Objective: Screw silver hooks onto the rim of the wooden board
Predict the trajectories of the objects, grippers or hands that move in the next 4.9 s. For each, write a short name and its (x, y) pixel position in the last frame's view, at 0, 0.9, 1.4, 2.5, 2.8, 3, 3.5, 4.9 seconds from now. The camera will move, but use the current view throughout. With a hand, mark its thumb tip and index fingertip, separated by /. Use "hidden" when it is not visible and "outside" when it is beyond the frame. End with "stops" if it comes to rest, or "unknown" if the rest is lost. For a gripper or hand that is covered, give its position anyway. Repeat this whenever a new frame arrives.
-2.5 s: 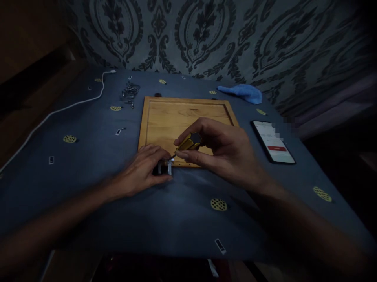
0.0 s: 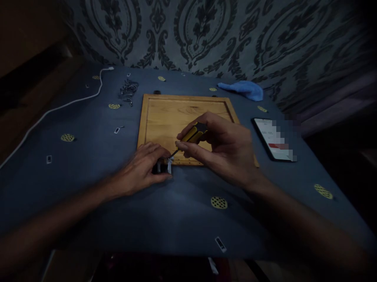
right hand: (170, 148)/(186, 144) (173, 152)/(177, 140) (175, 142)/(194, 141) (177, 151)/(178, 144) (172, 154)/(180, 145) (174, 153)/(174, 143) (174, 142)/(193, 144) (170, 149)/(185, 147)

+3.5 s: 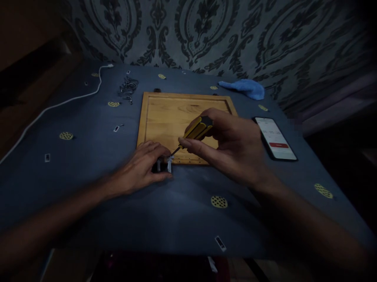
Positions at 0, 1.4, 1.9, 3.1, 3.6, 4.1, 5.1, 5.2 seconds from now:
right hand: (174, 140)/(194, 142) (171, 147)/(186, 145) (173, 143)/(191, 144) (172, 143)/(188, 143) (169, 144)/(189, 144) (170, 147)/(181, 142) (171, 142)/(193, 144) (170, 143)/(192, 143)

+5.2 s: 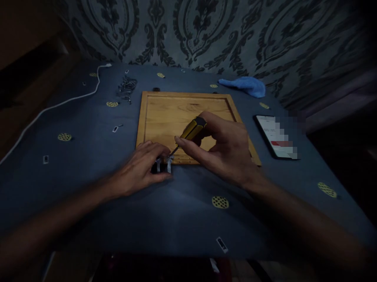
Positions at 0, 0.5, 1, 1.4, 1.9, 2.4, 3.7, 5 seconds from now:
yellow and black screwdriver: (189, 133) (188, 133) (197, 129) (191, 133) (189, 136) (190, 138) (210, 117) (211, 120)
left hand: (171, 172)/(169, 159) (170, 171)/(170, 159) (170, 172)/(171, 157) (171, 173)/(170, 157) (170, 172)/(170, 158) (171, 173)/(170, 158) (170, 172)/(168, 155) (168, 168)/(165, 150)
right hand: (169, 143)/(192, 143) (174, 144)/(170, 136) (174, 134)/(198, 140) (171, 139)/(190, 142) (169, 147)/(180, 144) (174, 151)/(177, 145) (184, 123)/(204, 125) (196, 127)/(208, 132)

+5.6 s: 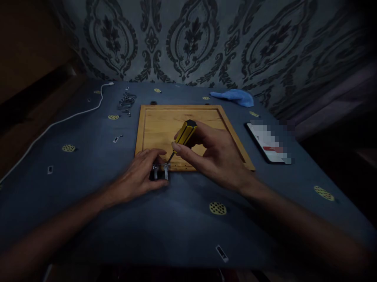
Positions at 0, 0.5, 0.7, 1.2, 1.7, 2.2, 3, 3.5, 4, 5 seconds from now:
yellow and black screwdriver: (183, 137) (179, 140) (178, 141) (174, 143) (188, 137) (181, 143) (178, 147) (179, 149) (182, 144) (178, 144)
left hand: (167, 180)/(167, 155) (166, 179)/(167, 157) (167, 180)/(166, 160) (168, 180)/(169, 166) stops
right hand: (166, 145)/(182, 148) (165, 148)/(178, 151) (164, 149)/(177, 152) (164, 151)/(176, 154) (167, 142)/(189, 142) (165, 149)/(181, 148) (163, 157)/(174, 152) (162, 157)/(178, 154) (163, 148)/(185, 152) (163, 153)/(174, 153)

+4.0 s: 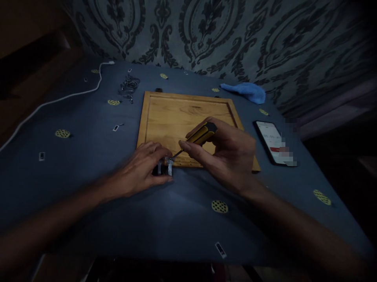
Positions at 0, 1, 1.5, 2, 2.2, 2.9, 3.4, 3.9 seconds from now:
right hand: (173, 142)/(197, 148) (173, 148)/(184, 149) (170, 153)/(186, 150) (173, 151)/(179, 152) (171, 151)/(190, 152) (173, 145)/(190, 149) (173, 148)/(179, 144) (176, 146)/(185, 146)

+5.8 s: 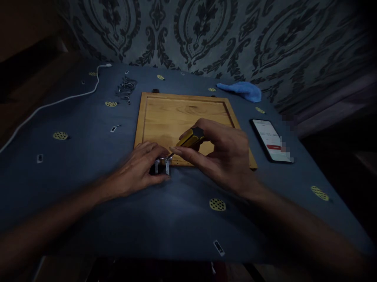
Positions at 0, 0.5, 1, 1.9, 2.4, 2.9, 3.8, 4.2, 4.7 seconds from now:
yellow and black screwdriver: (187, 141) (188, 138) (186, 137) (200, 131) (187, 135) (185, 131) (198, 132) (189, 136) (186, 138)
left hand: (171, 174)/(170, 159) (170, 174)/(170, 158) (169, 174)/(168, 159) (168, 173)/(169, 155) (169, 173)/(169, 154) (168, 173)/(168, 157) (169, 174)/(169, 150) stops
right hand: (169, 147)/(188, 149) (171, 143)/(189, 149) (170, 146)/(181, 144) (184, 134)/(213, 143) (173, 140)/(197, 146) (172, 141)/(177, 128) (178, 135)/(203, 137) (170, 140)/(194, 142) (177, 142)/(173, 133)

